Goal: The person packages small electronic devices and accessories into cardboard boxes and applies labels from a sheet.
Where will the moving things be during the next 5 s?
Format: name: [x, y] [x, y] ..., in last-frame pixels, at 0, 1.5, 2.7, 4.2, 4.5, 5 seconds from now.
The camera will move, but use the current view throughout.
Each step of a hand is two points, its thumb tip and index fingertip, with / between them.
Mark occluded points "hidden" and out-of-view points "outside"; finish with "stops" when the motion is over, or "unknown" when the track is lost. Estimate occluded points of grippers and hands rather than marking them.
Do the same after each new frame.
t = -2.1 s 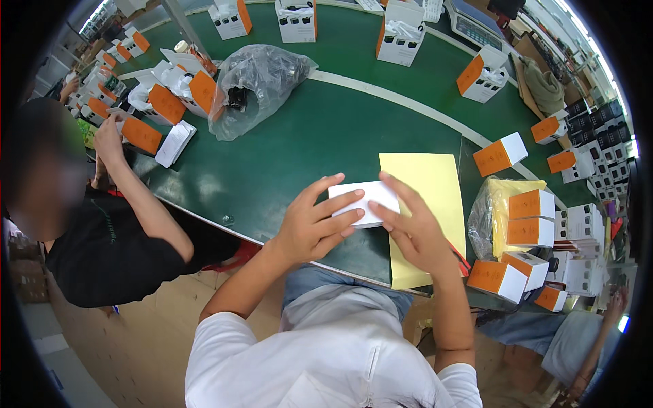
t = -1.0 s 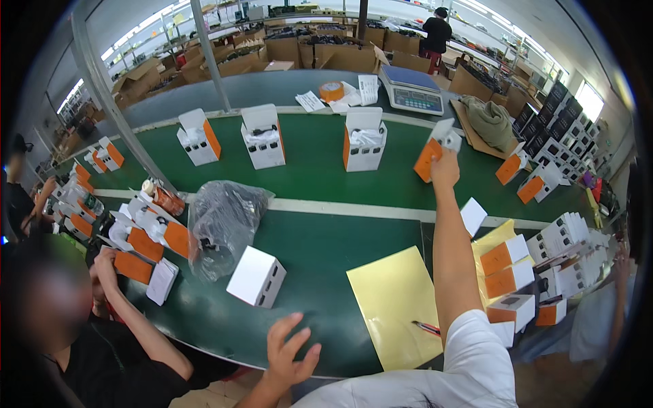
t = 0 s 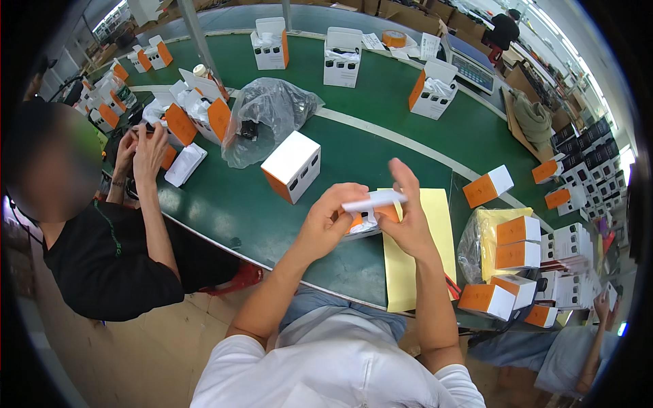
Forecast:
white and orange cardboard box: [369, 214] [362, 217] [356, 213] [309, 195] stops
white and orange cardboard box: [433, 93] [433, 93] [433, 93] [386, 242] [385, 252] [392, 257]
left hand: [355, 215]/[362, 190] [346, 240]/[340, 228] [352, 234]/[349, 213] [368, 256]/[371, 233] [352, 225]/[355, 196] [367, 263]/[387, 248]
right hand: [384, 213]/[391, 166] [374, 237]/[367, 209] [365, 238]/[371, 197] [394, 266]/[405, 246] [400, 248]/[433, 213] [393, 270]/[391, 243]

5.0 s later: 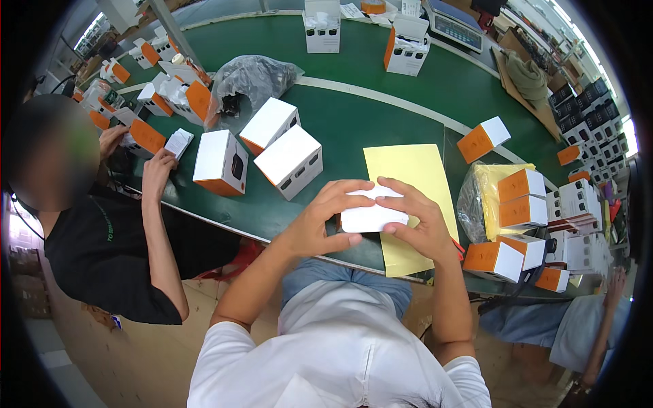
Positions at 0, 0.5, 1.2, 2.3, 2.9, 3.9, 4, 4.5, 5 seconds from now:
white and orange cardboard box: [373, 210] [372, 210] [351, 181] [301, 147] [301, 147] [301, 147] [301, 147] [301, 147] [299, 152]
white and orange cardboard box: [407, 50] [407, 50] [407, 50] [376, 177] [388, 208] [386, 209] [384, 206] [354, 150] [349, 142]
white and orange cardboard box: [322, 31] [322, 31] [322, 31] [322, 31] [322, 31] [322, 31] [322, 31] [322, 31] [406, 42]
left hand: [354, 224]/[374, 206] [357, 235]/[369, 215] [349, 215]/[359, 188] [349, 223]/[357, 197] [361, 224]/[379, 208] [367, 237]/[376, 219] [368, 239]/[376, 220] [355, 192]/[361, 161] [344, 188]/[349, 159]
right hand: [384, 230]/[379, 201] [385, 231]/[378, 205] [433, 185]/[447, 157] [361, 231]/[420, 194] [396, 226]/[386, 190] [391, 236]/[388, 215] [384, 241]/[388, 219] [430, 96]/[442, 83] [397, 57]/[444, 49]

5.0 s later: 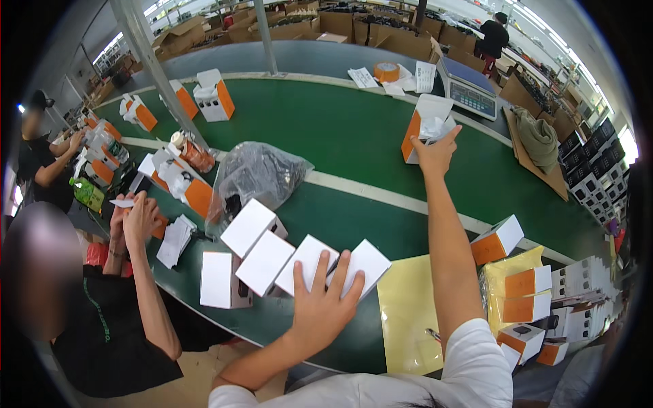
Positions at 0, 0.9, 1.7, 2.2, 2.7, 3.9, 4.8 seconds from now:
white and orange cardboard box: [307, 267] [309, 231] stops
white and orange cardboard box: [360, 270] [358, 223] stops
white and orange cardboard box: [428, 136] [395, 338] [400, 339] [396, 340] [396, 336] [332, 272] [332, 272]
yellow label sheet: [416, 311] [416, 311] [416, 311] [416, 311] [416, 311] [416, 316] [392, 319]
left hand: [352, 300]/[359, 275] [382, 346]/[372, 329] [380, 359]/[395, 335] [382, 358]/[395, 336] [383, 355]/[396, 340] [403, 359]/[416, 331] [411, 355]/[430, 316]
right hand: [412, 139]/[462, 128] [410, 343]/[422, 327] [410, 347]/[411, 324] [397, 359]/[406, 332] [406, 351]/[406, 332] [441, 343]/[444, 332] [442, 342]/[437, 333]

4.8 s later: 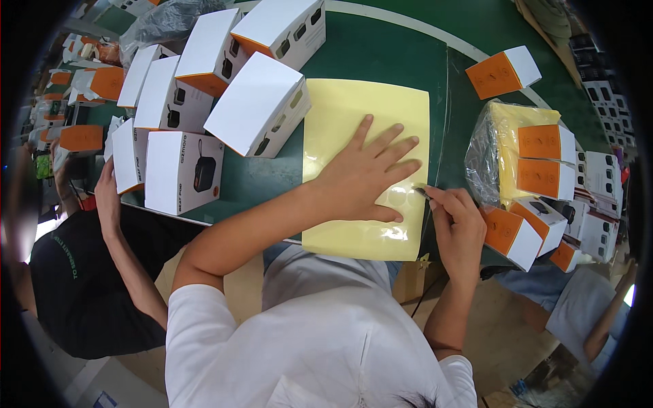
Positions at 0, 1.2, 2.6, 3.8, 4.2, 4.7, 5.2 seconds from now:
white and orange cardboard box: [258, 105] [258, 105] [341, 191] [330, 171] [287, 107] stops
red utility knife: [437, 201] [432, 207] [400, 223] [425, 202] [427, 201] [422, 193] [418, 199]
left hand: [398, 221]/[420, 165] [395, 225]/[419, 167] [334, 214]/[337, 170] [316, 210]/[317, 178] [357, 204]/[360, 171] unknown
right hand: [440, 205]/[432, 191] [416, 201]/[423, 198] [375, 182]/[387, 174] [400, 187]/[404, 152] [429, 203]/[424, 186] [418, 188]/[410, 183] [401, 195]/[404, 189]

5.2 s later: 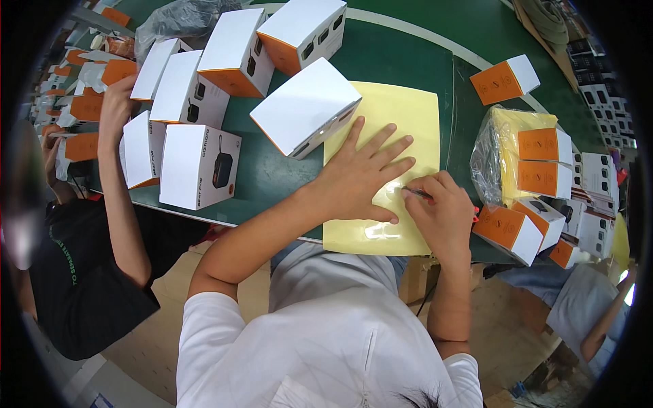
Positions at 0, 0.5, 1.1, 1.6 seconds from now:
white and orange cardboard box: [306, 108] [306, 108] [334, 157] [352, 173]
red utility knife: [430, 198] [452, 207] [462, 231] [436, 216]
left hand: [393, 218]/[413, 161] [394, 209]/[411, 160] [288, 141]/[295, 102] [306, 156]/[315, 121]
right hand: [411, 195]/[413, 189] [428, 197]/[436, 195] [429, 221]/[439, 214] [394, 218]/[417, 204]

